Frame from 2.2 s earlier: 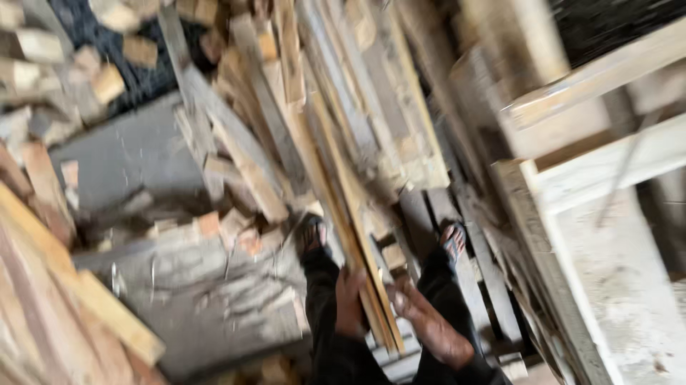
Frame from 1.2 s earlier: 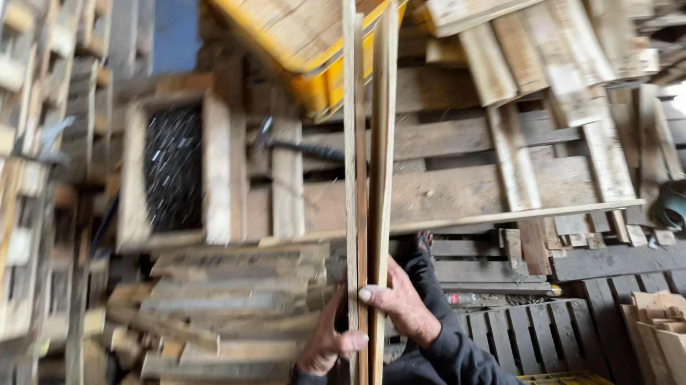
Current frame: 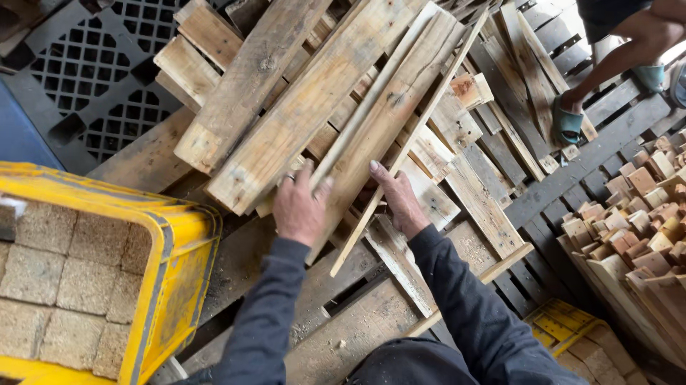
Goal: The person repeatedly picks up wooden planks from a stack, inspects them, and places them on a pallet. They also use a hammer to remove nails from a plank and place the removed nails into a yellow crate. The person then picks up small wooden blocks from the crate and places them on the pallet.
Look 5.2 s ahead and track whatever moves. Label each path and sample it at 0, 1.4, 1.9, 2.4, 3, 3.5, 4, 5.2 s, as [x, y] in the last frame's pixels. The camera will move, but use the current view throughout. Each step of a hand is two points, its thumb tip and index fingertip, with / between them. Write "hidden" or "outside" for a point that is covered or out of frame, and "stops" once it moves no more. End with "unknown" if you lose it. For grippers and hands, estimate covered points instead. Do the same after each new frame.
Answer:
bundle of pale wooden planks: [391, 128] [360, 146] stops
reddish plank with nail holes: [384, 126] [116, 369] outside outside outside outside outside outside
claw hammer: [177, 380] [177, 380] [177, 380] outside [223, 375] [278, 366] outside outside
left hand: [332, 186]/[312, 168] [285, 354]/[269, 337] outside outside outside outside outside outside
right hand: [373, 167]/[380, 172] [279, 341]/[274, 330] outside/[238, 372] [212, 356]/[210, 338] [301, 384]/[305, 363] [324, 383]/[328, 362] outside/[401, 363] outside

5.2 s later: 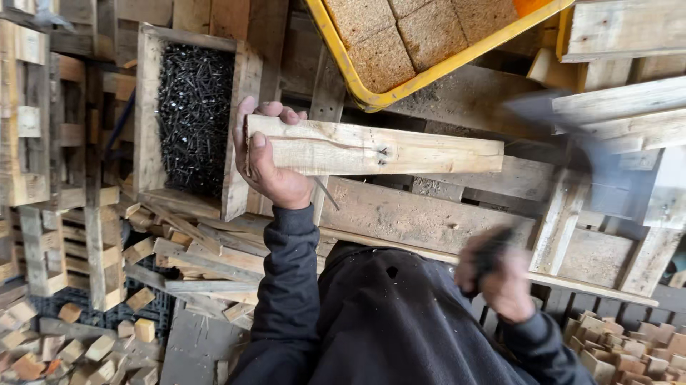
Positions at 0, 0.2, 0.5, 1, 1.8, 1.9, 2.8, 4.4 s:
reddish plank with nail holes: [375, 150] [383, 149] [389, 139] [594, 98] outside outside outside [624, 35]
claw hammer: [536, 182] [448, 207] [536, 205] [526, 256] outside [542, 270] [602, 283] [516, 259]
left hand: [260, 140]/[248, 98] [275, 128]/[265, 87] [276, 110]/[257, 69] [593, 92]/[578, 10] outside unknown
right hand: [502, 247]/[469, 252] [466, 235]/[447, 262] [527, 252]/[481, 258] [512, 299]/[504, 288] outside/[638, 355] [517, 320]/[523, 306] [569, 344]/[582, 315] [512, 302]/[515, 286]

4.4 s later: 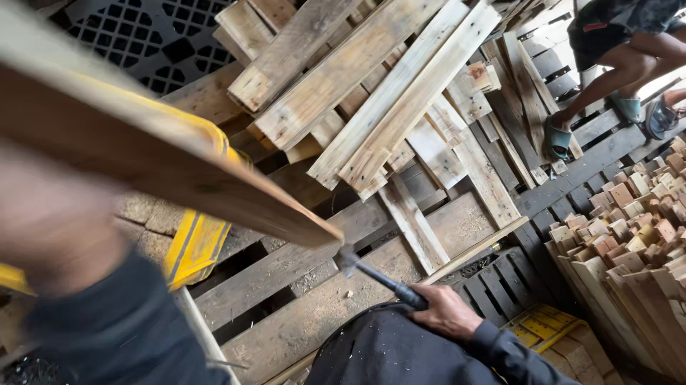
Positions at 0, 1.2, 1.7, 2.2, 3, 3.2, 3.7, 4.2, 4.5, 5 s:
bundle of pale wooden planks: [407, 96] [407, 96] [407, 96] [411, 127] [395, 120] [390, 124] [395, 135] [396, 130] [365, 143] [365, 143]
reddish plank with nail holes: [204, 176] [410, 94] [398, 92] [397, 116] [385, 118] [381, 122] [397, 139] [391, 130] [365, 137] [365, 137]
claw hammer: [381, 280] [364, 278] [434, 212] [379, 59] [395, 74] [382, 67] [355, 41] [316, 52] [267, 51] [267, 51]
left hand: [123, 64]/[71, 47] [414, 137]/[390, 84] [393, 133]/[374, 88] [398, 147]/[380, 101] [357, 162]/[338, 125] [355, 174]/[336, 135] [360, 184]/[345, 143] [360, 172]/[349, 132] [362, 213]/[358, 190] [175, 260]/[158, 250]
right hand: [410, 313]/[407, 294] [395, 292]/[379, 273] [459, 244]/[452, 226] [404, 97]/[410, 65] [433, 147]/[438, 131] [406, 111]/[418, 80] [399, 67]/[392, 43] [370, 90]/[362, 67] [363, 223]/[356, 218] [257, 220]/[241, 216]

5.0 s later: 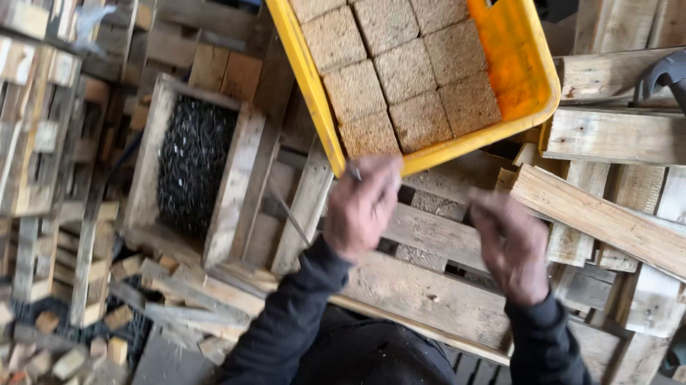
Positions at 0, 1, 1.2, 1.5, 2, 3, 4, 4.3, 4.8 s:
tan chipboard block: hidden outside outside [346, 5] [362, 32] [436, 316] hidden hidden hidden
dark-stained chipboard block: outside outside outside outside [488, 17] [445, 324] stops
tan chipboard block: hidden outside outside outside outside hidden outside outside [387, 283]
left hand: [394, 183]/[395, 164] outside outside [398, 84]/outside [402, 78]/outside [443, 361]/[468, 311] outside outside [357, 267]/[374, 229]
right hand: [475, 217]/[471, 201] [428, 17]/outside [397, 3]/outside [407, 7]/outside [474, 71]/outside [479, 384]/[481, 371] [416, 127]/[416, 124] [424, 133]/[425, 133] [440, 231]/[418, 203]

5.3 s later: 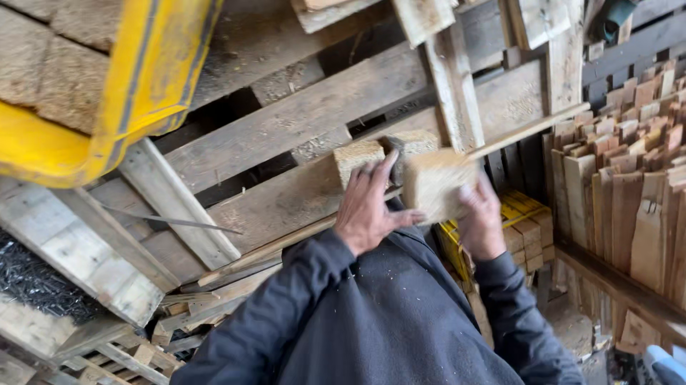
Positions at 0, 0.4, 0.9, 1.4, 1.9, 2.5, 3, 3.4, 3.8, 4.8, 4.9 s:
tan chipboard block: [357, 163] [329, 177] [332, 180] [333, 175] [327, 185] [302, 192] [288, 51] [338, 171] [340, 175] [343, 172] [343, 169]
dark-stained chipboard block: [411, 148] [411, 148] [411, 148] [411, 148] [376, 153] [381, 150] [382, 151] [377, 158] [376, 157] [302, 187] [303, 185]
tan chipboard block: [439, 185] [462, 156] [420, 154] [423, 145] [423, 142] [425, 139] [424, 138] [424, 143] [423, 144] [383, 155] [384, 153]
left hand: [418, 221]/[387, 154] [382, 197]/[370, 143] [357, 215]/[310, 148] [342, 210]/[315, 154] [338, 194]/[310, 162] [330, 215]/[295, 169] [324, 74]/[246, 21] [355, 195]/[341, 134] [363, 206]/[345, 145] [326, 212]/[297, 165] [326, 210]/[298, 164]
right hand: [460, 190]/[458, 161] [471, 156]/[472, 138] [423, 145]/[439, 128] [420, 133]/[439, 111] [395, 177]/[420, 112] [396, 173]/[423, 110] [394, 175]/[423, 111] [396, 177]/[423, 119] [395, 177]/[422, 120] [391, 171]/[372, 130] [398, 167]/[376, 128]

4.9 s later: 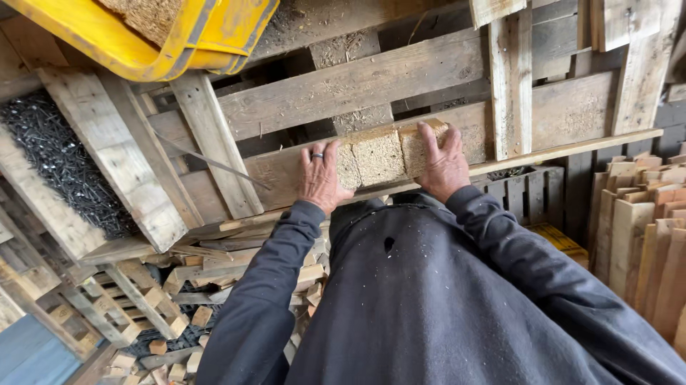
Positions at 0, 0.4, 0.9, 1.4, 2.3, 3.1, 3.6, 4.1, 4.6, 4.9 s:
tan chipboard block: [378, 156] [411, 150] [408, 158] [397, 159] [393, 160] [400, 157] [397, 163] [399, 161] [404, 158] [396, 155]
dark-stained chipboard block: [336, 167] [365, 157] [360, 159] [356, 162] [356, 164] [360, 162] [358, 167] [356, 163] [366, 159] [357, 164]
tan chipboard block: [423, 148] [457, 146] [454, 151] [521, 154] [580, 125] [606, 126] [568, 153] [602, 116] [606, 128] [606, 128]
left hand: [352, 194]/[336, 141] [387, 193]/[369, 127] [408, 190]/[400, 130] [398, 190]/[389, 133] [392, 187]/[384, 132] [402, 187]/[391, 131] [398, 193]/[387, 136] [396, 191]/[385, 132] [410, 196]/[389, 127] [369, 198]/[358, 132]
right hand: [433, 167]/[420, 121] [464, 165]/[461, 121] [456, 169]/[450, 127] [494, 185]/[529, 154] [543, 141]/[567, 100] [568, 133]/[635, 108] [513, 182]/[556, 159] [557, 127]/[650, 97] [468, 173]/[490, 136] [404, 172]/[396, 135]

